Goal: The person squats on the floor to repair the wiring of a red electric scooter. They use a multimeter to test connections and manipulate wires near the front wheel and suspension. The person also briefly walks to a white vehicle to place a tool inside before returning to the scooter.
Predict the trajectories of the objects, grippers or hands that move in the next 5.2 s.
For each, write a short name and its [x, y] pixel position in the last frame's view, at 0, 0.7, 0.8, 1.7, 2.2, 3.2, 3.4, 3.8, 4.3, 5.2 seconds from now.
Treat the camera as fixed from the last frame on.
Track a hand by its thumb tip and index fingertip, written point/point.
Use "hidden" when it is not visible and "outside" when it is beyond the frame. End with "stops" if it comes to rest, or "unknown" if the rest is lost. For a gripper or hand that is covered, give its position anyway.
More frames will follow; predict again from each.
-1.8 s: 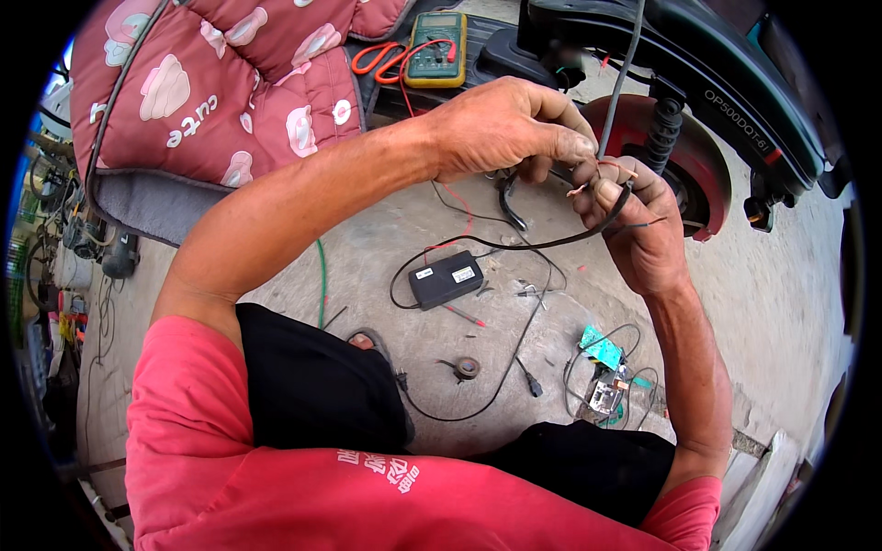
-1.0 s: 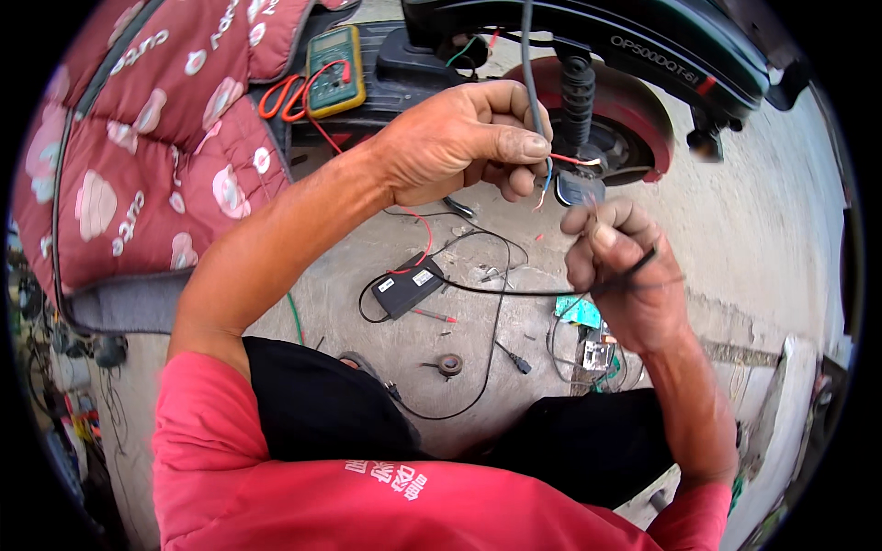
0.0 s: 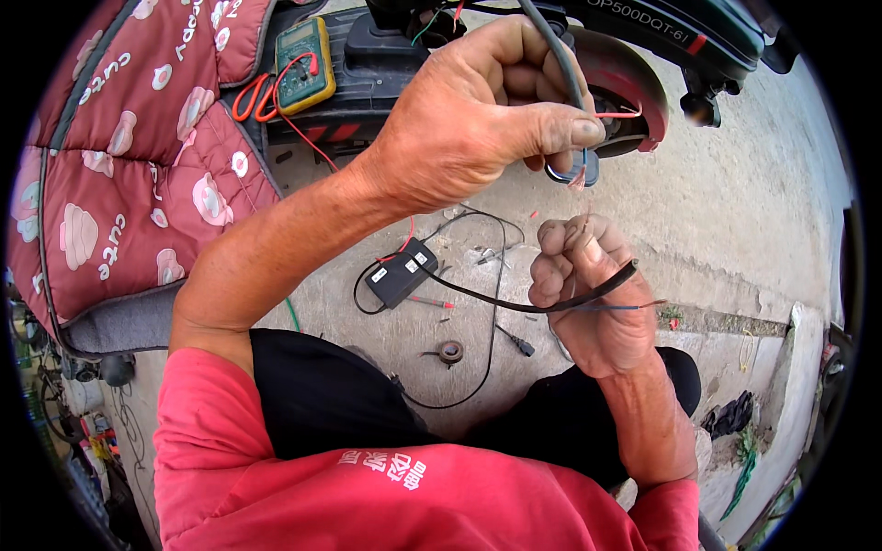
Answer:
gray cable with red and blue wires: [566, 69] [568, 69] [568, 69] [570, 77] [572, 82] [566, 79] [564, 79] [568, 83] [574, 84] [579, 85]
black cable with thin stripped wires: [544, 310] [540, 302] [540, 302] [539, 285] [542, 287] [545, 292] [543, 292] [528, 271] stops
left hand: [587, 128]/[576, 83] [595, 132]/[582, 89] [596, 132]/[582, 90] [598, 144]/[581, 94] [597, 153]/[582, 96] [589, 163]/[586, 114] [588, 166]/[587, 115] [592, 168]/[589, 120] [595, 169]/[593, 123] [600, 170]/[595, 118]
right hand: [599, 239]/[567, 238] [598, 231]/[567, 217] [599, 230]/[568, 215] [605, 223]/[579, 208] [606, 216]/[578, 207] [603, 215]/[577, 218] [602, 216]/[576, 218] [599, 221]/[567, 211] [613, 207]/[564, 198] [608, 204]/[575, 196]

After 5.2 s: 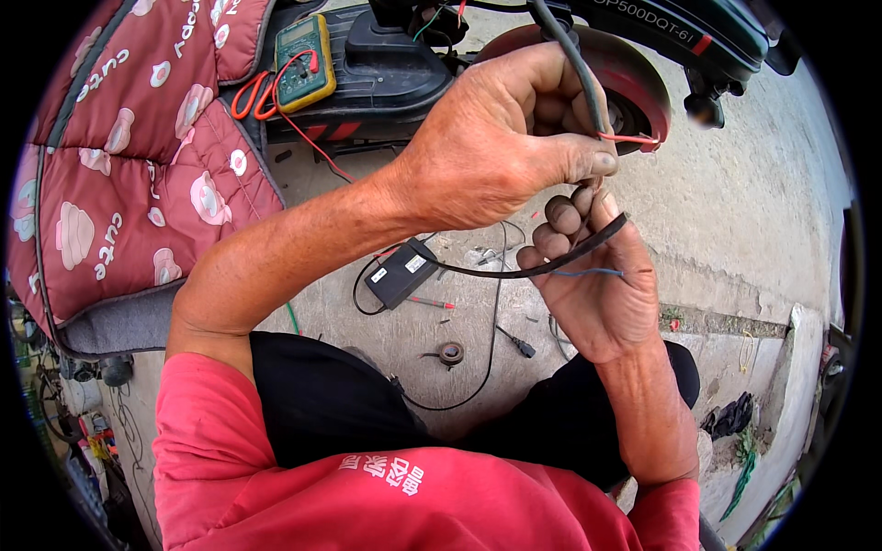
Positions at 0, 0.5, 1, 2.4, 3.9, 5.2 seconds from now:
gray cable with red and blue wires: [587, 83] [559, 84] [562, 83] [532, 93] [538, 86] [537, 83]
black cable with thin stripped wires: [535, 271] [546, 282] [541, 264] [528, 225] [540, 261] [510, 232]
left hand: [609, 170]/[603, 117] [592, 175]/[606, 156] [585, 180]/[569, 172] [574, 169]/[553, 196] [569, 161]/[573, 157] [574, 166]/[559, 175]
right hand: [615, 205]/[581, 196] [627, 204]/[597, 212] [606, 188]/[595, 204] [581, 192]/[590, 187] [596, 188]/[591, 198] [602, 186]/[577, 189]

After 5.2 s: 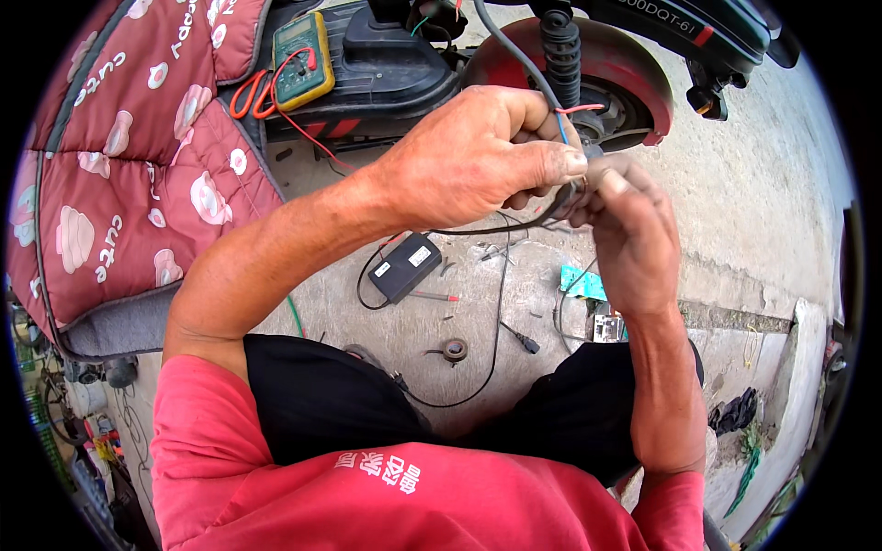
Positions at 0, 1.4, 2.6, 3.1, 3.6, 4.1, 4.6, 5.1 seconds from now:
black cable with thin stripped wires: [513, 227] [546, 289] [514, 252] [521, 227] [549, 297] [560, 302] [532, 217] [551, 290]
left hand: [577, 159]/[561, 169] [563, 186]/[578, 168] [573, 176]/[566, 171] [576, 171]/[545, 181] [563, 179]/[580, 165] [574, 185]/[563, 173] [569, 170]/[544, 190] [570, 180]/[589, 164]
right hand: [605, 180]/[580, 183] [606, 190]/[588, 209] [587, 196]/[564, 197] [584, 188]/[591, 187] [598, 190]/[579, 209] [599, 196]/[586, 215] [576, 187]/[586, 192] [605, 190]/[585, 209]

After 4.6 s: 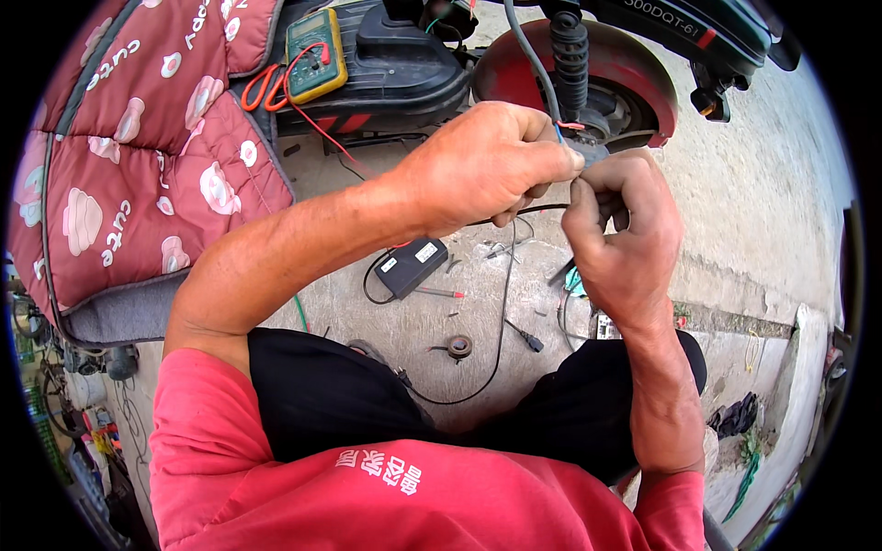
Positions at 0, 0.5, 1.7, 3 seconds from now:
black cable with thin stripped wires: [540, 208] [560, 277] [546, 241] [531, 226]
left hand: [576, 163]/[552, 182] [578, 170]/[595, 157] [582, 165]/[595, 149] [586, 159]/[568, 170]
right hand: [583, 179]/[593, 184] [611, 181]/[592, 199] stops

